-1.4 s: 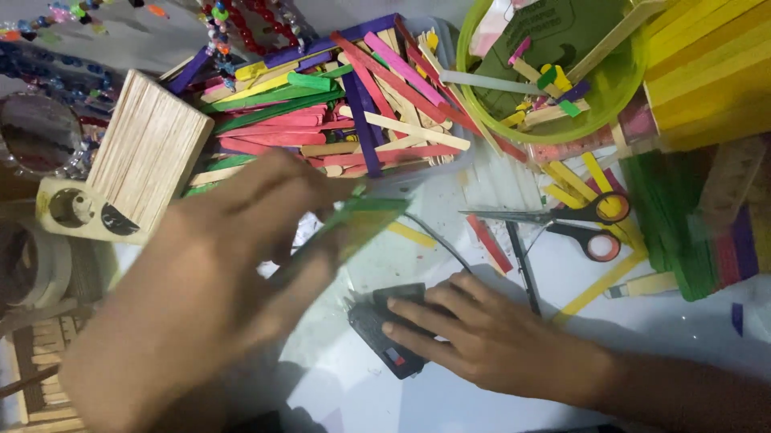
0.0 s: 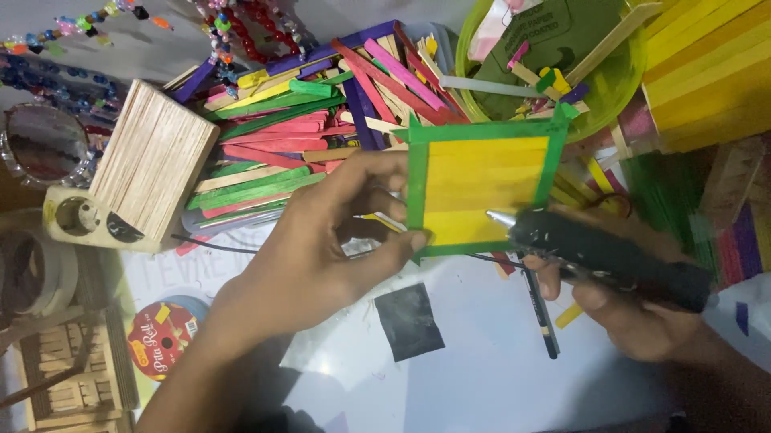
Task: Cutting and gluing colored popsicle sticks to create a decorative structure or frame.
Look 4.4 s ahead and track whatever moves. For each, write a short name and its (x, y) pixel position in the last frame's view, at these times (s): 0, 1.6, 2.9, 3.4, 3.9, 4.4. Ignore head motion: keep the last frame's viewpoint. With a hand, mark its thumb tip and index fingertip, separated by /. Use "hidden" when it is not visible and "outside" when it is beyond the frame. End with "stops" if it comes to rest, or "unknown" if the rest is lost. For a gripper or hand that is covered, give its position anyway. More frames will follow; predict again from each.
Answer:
yellow popsicle-stick panel with green border: (484, 189) (487, 186) (508, 229) (507, 227) stops
black hot glue gun: (602, 256) (584, 293) (574, 278) (571, 278) (576, 279) (581, 276)
left hand: (419, 247)/(417, 170) (426, 249)/(424, 158) (455, 272)/(441, 242) (454, 272)/(441, 243) (453, 270)/(438, 245) (450, 269)/(430, 243)
right hand: (588, 294)/(565, 221) (562, 309)/(546, 228) (578, 289)/(556, 272) (556, 286)/(549, 265) (586, 291)/(555, 266) (594, 287)/(552, 255)

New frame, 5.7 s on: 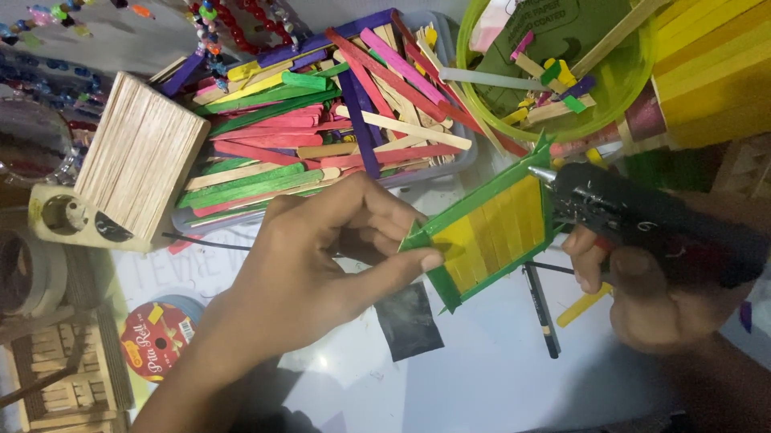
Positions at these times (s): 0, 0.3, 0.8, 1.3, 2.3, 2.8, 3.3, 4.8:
yellow popsicle-stick panel with green border: (488, 235) (485, 236) (484, 233) (480, 228) (453, 180) (393, 98) (407, 121) (487, 221)
black hot glue gun: (657, 224) (654, 225) (650, 221) (645, 221) (617, 253) (431, 344) (425, 346) (425, 346)
short red popsicle stick: hidden hidden hidden (494, 246) (494, 246) (494, 246) (482, 230) (521, 251)
left hand: (432, 266)/(412, 235) (431, 267)/(411, 235) (432, 269)/(410, 239) (435, 275)/(417, 249) (406, 233)/(377, 213) (350, 190)/(292, 95) (373, 209)/(347, 131) (435, 258)/(432, 190)
right hand: (615, 235)/(594, 234) (601, 238)/(641, 219) (608, 228)/(650, 220) (602, 223)/(588, 244) (613, 258)/(554, 264) (467, 367)/(429, 335) (478, 249)/(491, 240) (580, 262)/(579, 239)

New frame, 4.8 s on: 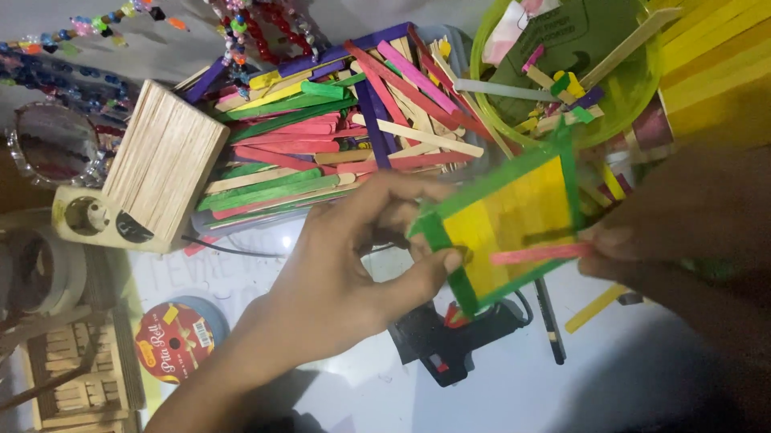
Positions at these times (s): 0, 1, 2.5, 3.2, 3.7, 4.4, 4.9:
yellow popsicle-stick panel with green border: (506, 226) (505, 279) (498, 280) stops
short red popsicle stick: (542, 254) (500, 228) (488, 231) stops
left hand: (455, 261)/(453, 196) (447, 253)/(441, 232) (437, 231)/(432, 239) (437, 234)/(430, 242) (440, 242)/(435, 243) (440, 241)/(434, 241) (458, 263)/(453, 193)
right hand: (593, 268)/(593, 244) (565, 258)/(550, 239) (578, 264)/(539, 231) (522, 237)/(543, 229) (523, 237)/(543, 224) (527, 240)/(544, 222) (523, 237)/(538, 227)

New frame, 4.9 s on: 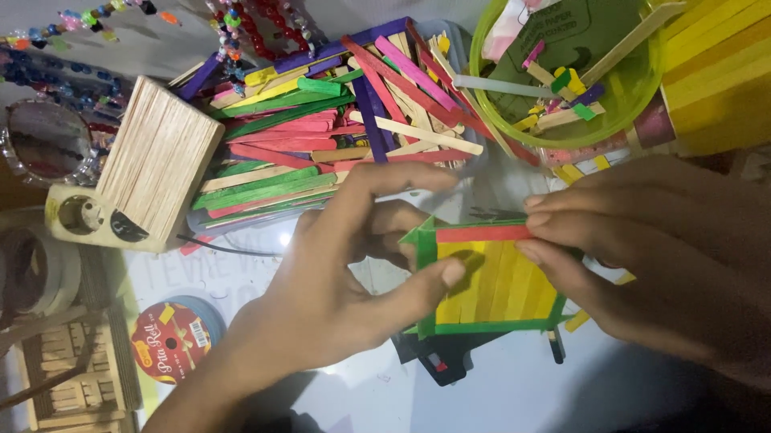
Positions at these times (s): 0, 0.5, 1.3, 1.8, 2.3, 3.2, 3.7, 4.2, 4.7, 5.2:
yellow popsicle-stick panel with green border: (494, 278) (491, 281) (486, 284) (486, 281) (486, 281) (484, 284) (503, 290) (505, 296) (506, 298) (489, 299)
short red popsicle stick: (487, 233) (486, 238) (487, 237) (488, 235) (489, 235) (488, 237) (493, 254) (489, 254) (490, 256) (481, 250)
left hand: (456, 263)/(451, 191) (452, 255)/(462, 232) (447, 255)/(454, 236) (444, 252)/(451, 234) (447, 255)/(453, 234) (455, 258)/(456, 245) (471, 270)/(474, 257) (478, 273)/(478, 269) (481, 276)/(482, 273) (474, 265)/(479, 257)
right hand: (522, 236)/(538, 226) (516, 240)/(531, 234) (522, 250)/(534, 223) (563, 241)/(561, 225) (557, 241)/(554, 227) (551, 237)/(529, 201) (522, 245)/(506, 196) (506, 252)/(496, 207) (510, 254)/(491, 211) (510, 262)/(487, 239)

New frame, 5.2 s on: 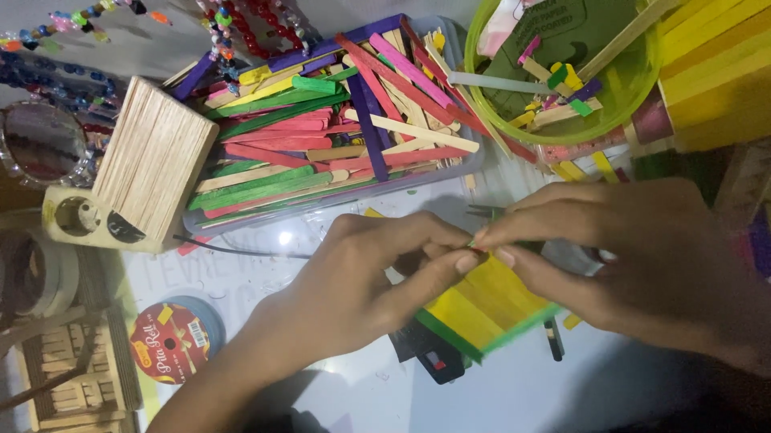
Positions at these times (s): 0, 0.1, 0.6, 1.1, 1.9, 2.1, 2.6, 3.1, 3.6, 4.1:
yellow popsicle-stick panel with green border: (484, 298) (490, 292) (493, 292) (489, 291) (509, 293) (505, 285) (515, 284) (513, 285) (530, 306) (534, 298)
short red popsicle stick: (476, 249) (470, 251) (459, 254) (457, 255) (484, 254) (482, 252) (475, 263) (474, 265) (490, 294) (497, 289)
left hand: (469, 264)/(474, 256) (471, 269)/(478, 244) (469, 268)/(473, 252) (463, 265)/(480, 248) (467, 272)/(467, 265) (467, 273)/(471, 261) (444, 252)/(458, 247) (451, 256)/(457, 182) (368, 222)/(358, 214) (147, 143)/(80, 82)
right hand: (506, 260)/(483, 238) (503, 252)/(487, 237) (498, 249)/(497, 236) (506, 243)/(509, 220) (509, 238)/(504, 207) (508, 242)/(498, 199) (525, 226)/(508, 192) (523, 230)/(507, 194) (541, 262)/(493, 230) (553, 253)/(516, 218)

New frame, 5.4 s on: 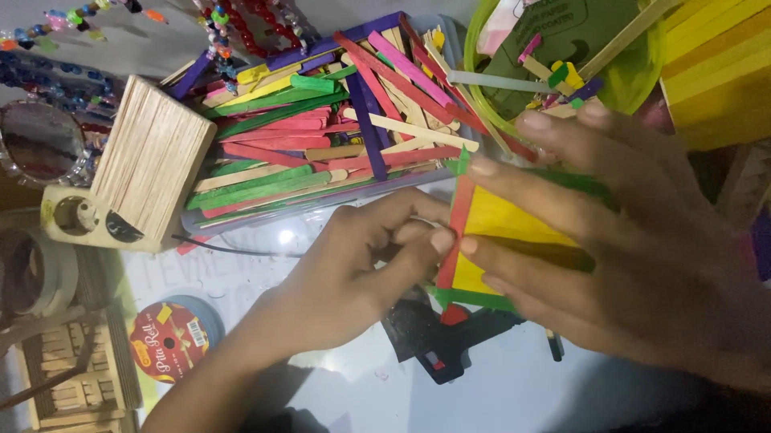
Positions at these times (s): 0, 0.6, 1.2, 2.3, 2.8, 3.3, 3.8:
yellow popsicle-stick panel with green border: (520, 238) (520, 238) (503, 272) (494, 262) (500, 273) (503, 291) (546, 279)
short red popsicle stick: (455, 231) (435, 229) (419, 241) hidden (488, 254) (471, 280) (520, 264)
left hand: (446, 240)/(468, 235) (429, 234)/(448, 228) (411, 205)/(423, 227) (460, 265)/(477, 234) (471, 278)/(484, 252) (396, 104)/(408, 86) (368, 57)/(384, 60)
right hand: (480, 261)/(482, 253) (587, 224)/(577, 157) (593, 291)/(587, 226) (528, 252)/(499, 214) (509, 256)/(514, 231) (510, 280)/(509, 248) (577, 260)/(578, 256)

